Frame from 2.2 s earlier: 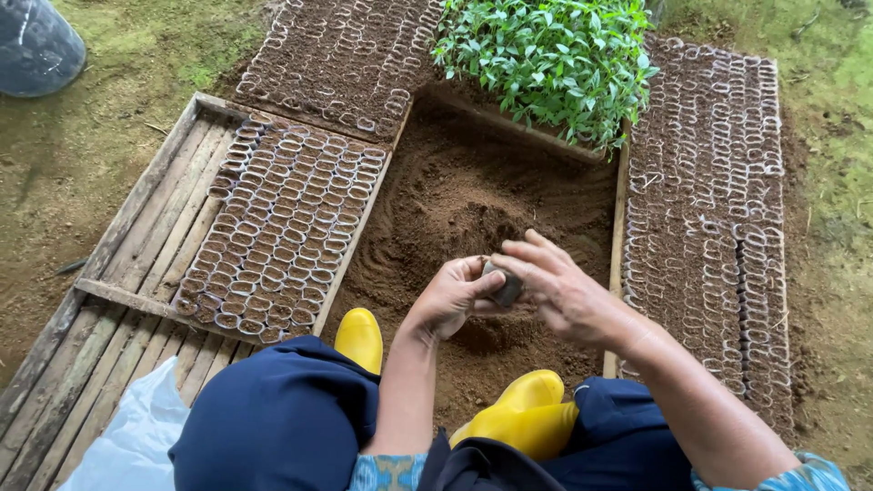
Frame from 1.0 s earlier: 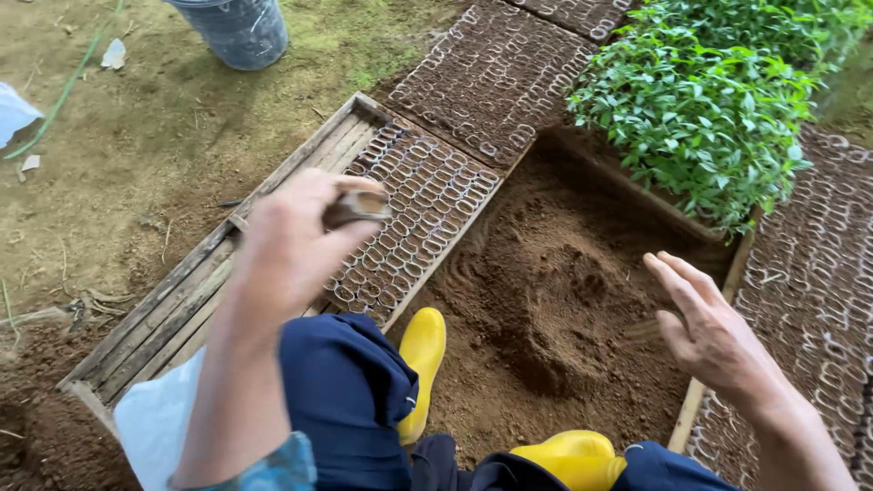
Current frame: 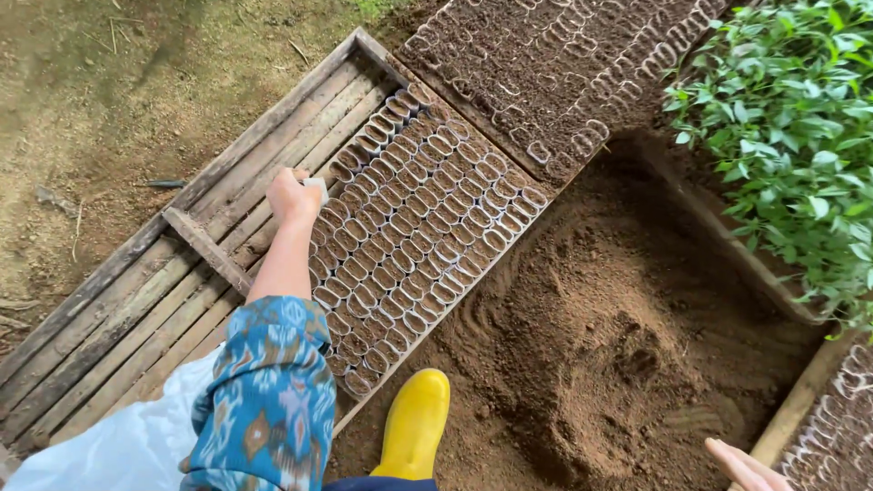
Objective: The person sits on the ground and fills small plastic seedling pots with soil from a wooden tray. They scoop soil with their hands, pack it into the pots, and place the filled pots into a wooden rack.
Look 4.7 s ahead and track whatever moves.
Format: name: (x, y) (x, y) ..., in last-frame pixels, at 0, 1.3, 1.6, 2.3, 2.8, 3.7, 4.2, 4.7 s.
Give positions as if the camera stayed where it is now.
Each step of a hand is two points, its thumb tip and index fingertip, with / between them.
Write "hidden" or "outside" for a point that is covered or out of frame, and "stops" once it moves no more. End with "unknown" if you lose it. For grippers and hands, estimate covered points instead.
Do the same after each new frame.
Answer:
small soil-filled plastic seedling pot: (315, 191) hidden hidden hidden hidden hidden (347, 180) (347, 180)
small translucent plastic seedling pot: hidden hidden hidden hidden hidden outside (636, 429) (586, 402)
left hand: (314, 187)/(307, 178) (324, 171)/(317, 175) (370, 123)/(372, 110) unknown
right hand: (729, 483)/(708, 439) outside/(724, 455) outside outside outside outside (651, 442)/(645, 436) (614, 417)/(606, 398)

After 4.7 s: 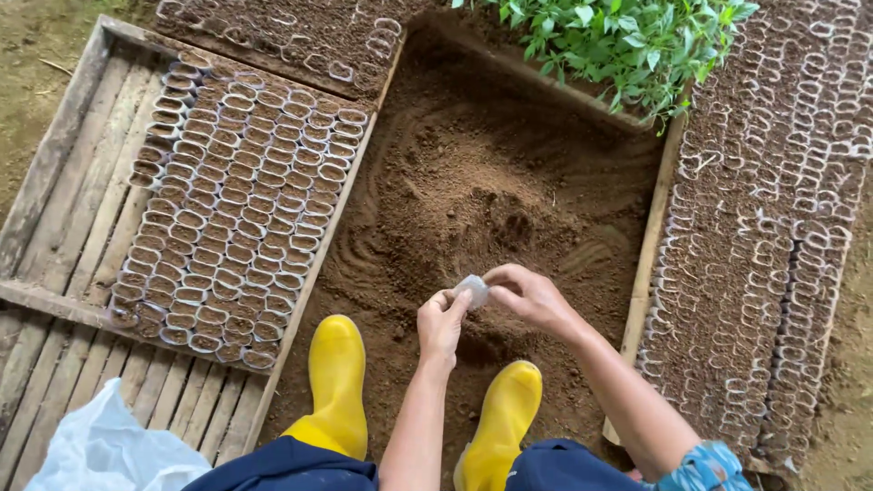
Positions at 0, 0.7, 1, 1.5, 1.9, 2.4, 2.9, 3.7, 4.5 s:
small translucent plastic seedling pot: (472, 291) (497, 288) (483, 291) (484, 297) (485, 305) (487, 304) (488, 308) (487, 318) (466, 292)
left hand: (468, 295)/(466, 298) (512, 320)/(484, 287) (480, 297)/(475, 296) (482, 303)/(474, 302) (484, 308)/(478, 306) (479, 311)/(474, 311) (478, 315)/(475, 303) (493, 330)/(484, 333) (465, 304)/(465, 301)
right hand: (490, 291)/(483, 279) (503, 287)/(499, 284) (500, 292)/(499, 277) (502, 303)/(497, 292) (496, 308)/(492, 299) (498, 310)/(496, 302) (500, 316)/(499, 312) (496, 320)/(494, 319) (498, 264)/(478, 249)

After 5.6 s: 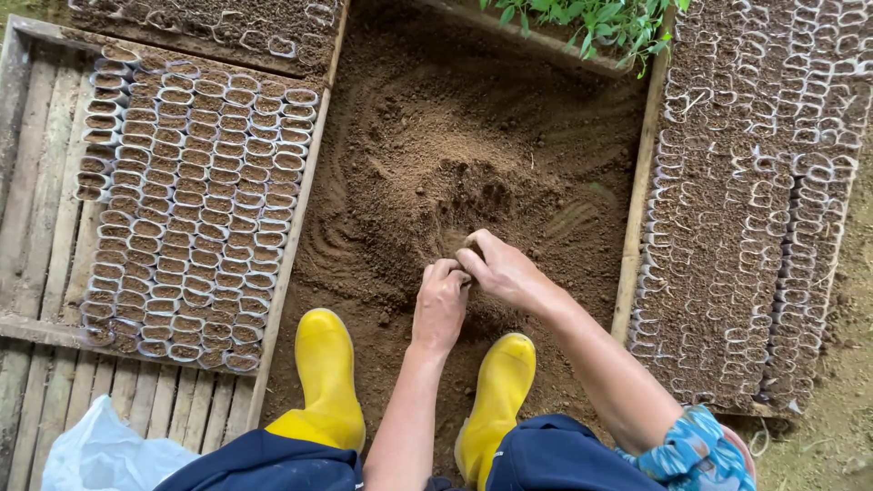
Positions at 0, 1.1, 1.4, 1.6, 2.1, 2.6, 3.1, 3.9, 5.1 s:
small translucent plastic seedling pot: (465, 278) (450, 275) (449, 281) (450, 277) (456, 276) (443, 270) (442, 269) (464, 280) (465, 285)
left hand: (463, 287)/(465, 281) (453, 285)/(453, 286) (449, 288)/(450, 286) (452, 288)/(452, 285) (454, 280)/(456, 277) (465, 281)/(453, 248) (465, 281)/(459, 251) (483, 287)/(480, 262) (479, 286)/(482, 262)
right hand: (456, 251)/(462, 247) (483, 268)/(483, 258) (469, 260)/(459, 252) (472, 263)/(449, 257) (473, 269)/(471, 275) (459, 272)/(458, 277) (485, 255)/(456, 225) (545, 225)/(528, 241) (502, 288)/(473, 288)

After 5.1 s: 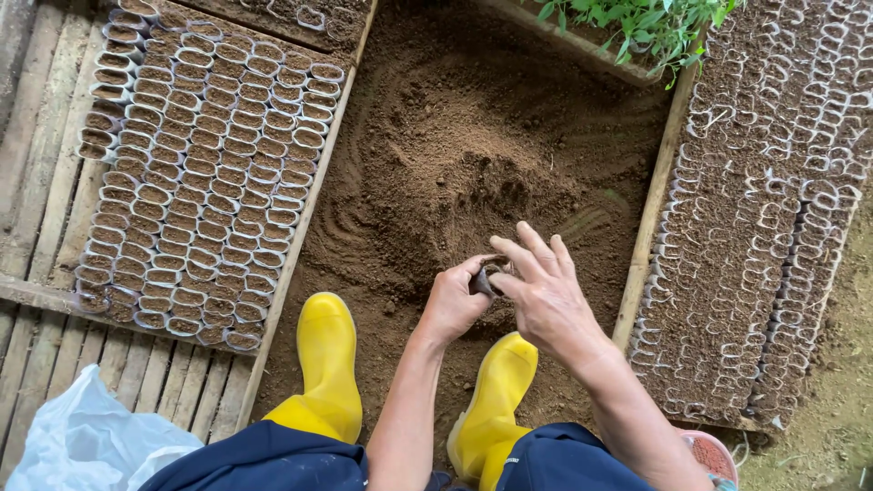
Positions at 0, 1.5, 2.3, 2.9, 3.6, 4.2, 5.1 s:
small translucent plastic seedling pot: (484, 281) (501, 287) (483, 276) (494, 283) (502, 283) (485, 282) (498, 276)
left hand: (498, 283)/(503, 259) (504, 297)/(510, 269) (497, 294)/(493, 264) (506, 303)/(507, 272) (522, 304)/(521, 277) (512, 297)/(510, 270) (513, 291)/(514, 251)
right hand: (523, 287)/(493, 285) (561, 287)/(512, 259) (529, 251)/(517, 253) (536, 276)/(501, 257) (552, 296)/(507, 271) (539, 298)/(492, 273) (519, 284)/(512, 267)

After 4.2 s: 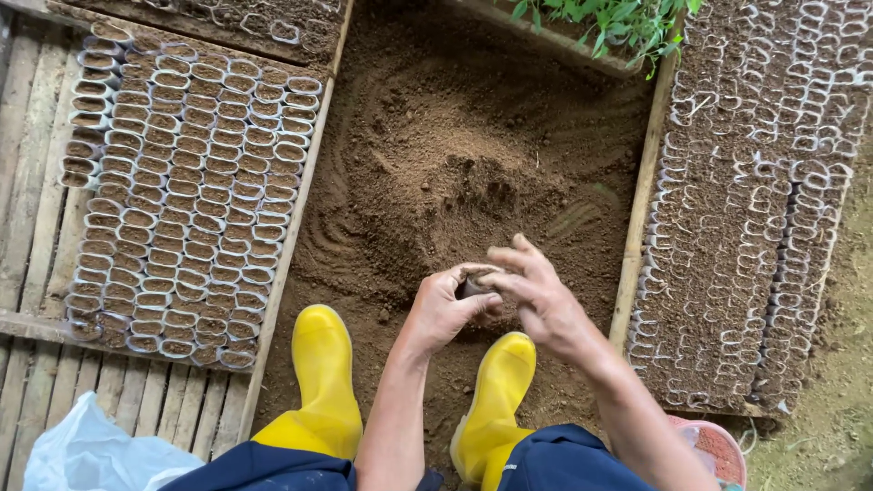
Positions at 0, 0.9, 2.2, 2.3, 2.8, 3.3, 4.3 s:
left hand: (503, 300)/(500, 272) (504, 294)/(503, 253) (476, 278)/(478, 266) (478, 280)/(477, 263) (499, 297)/(495, 263) (495, 301)/(490, 274) (499, 303)/(500, 280)
right hand: (531, 299)/(481, 277) (509, 286)/(501, 270) (512, 302)/(472, 264) (522, 287)/(489, 247) (483, 297)/(481, 293) (536, 248)/(518, 250) (537, 295)/(487, 264)

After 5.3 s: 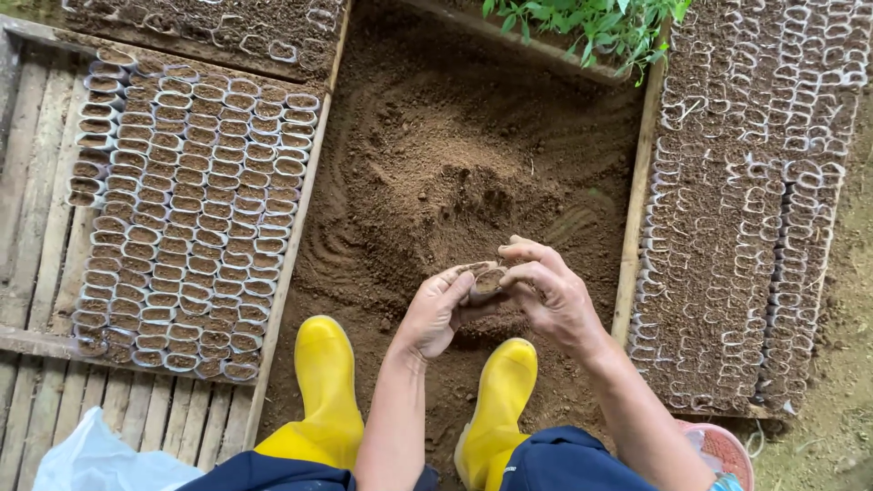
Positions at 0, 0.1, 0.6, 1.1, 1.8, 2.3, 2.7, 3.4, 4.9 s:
small translucent plastic seedling pot: (486, 282) (490, 295) (494, 302) (481, 284) (481, 287) (474, 295) (482, 293) (479, 291) (489, 277)
left hand: (476, 273)/(492, 261) (480, 283)/(493, 262) (492, 300)/(499, 278) (492, 292)/(485, 269) (491, 292)/(495, 271) (488, 299)/(489, 277) (490, 304)/(489, 273) (493, 310)/(492, 281) (473, 265)/(492, 253)
right hand: (504, 287)/(501, 283) (506, 288)/(501, 285) (502, 291)/(499, 281) (494, 300)/(502, 289) (527, 288)/(501, 255) (489, 302)/(490, 295) (488, 305)/(483, 277) (525, 284)/(489, 263) (516, 293)/(516, 255)

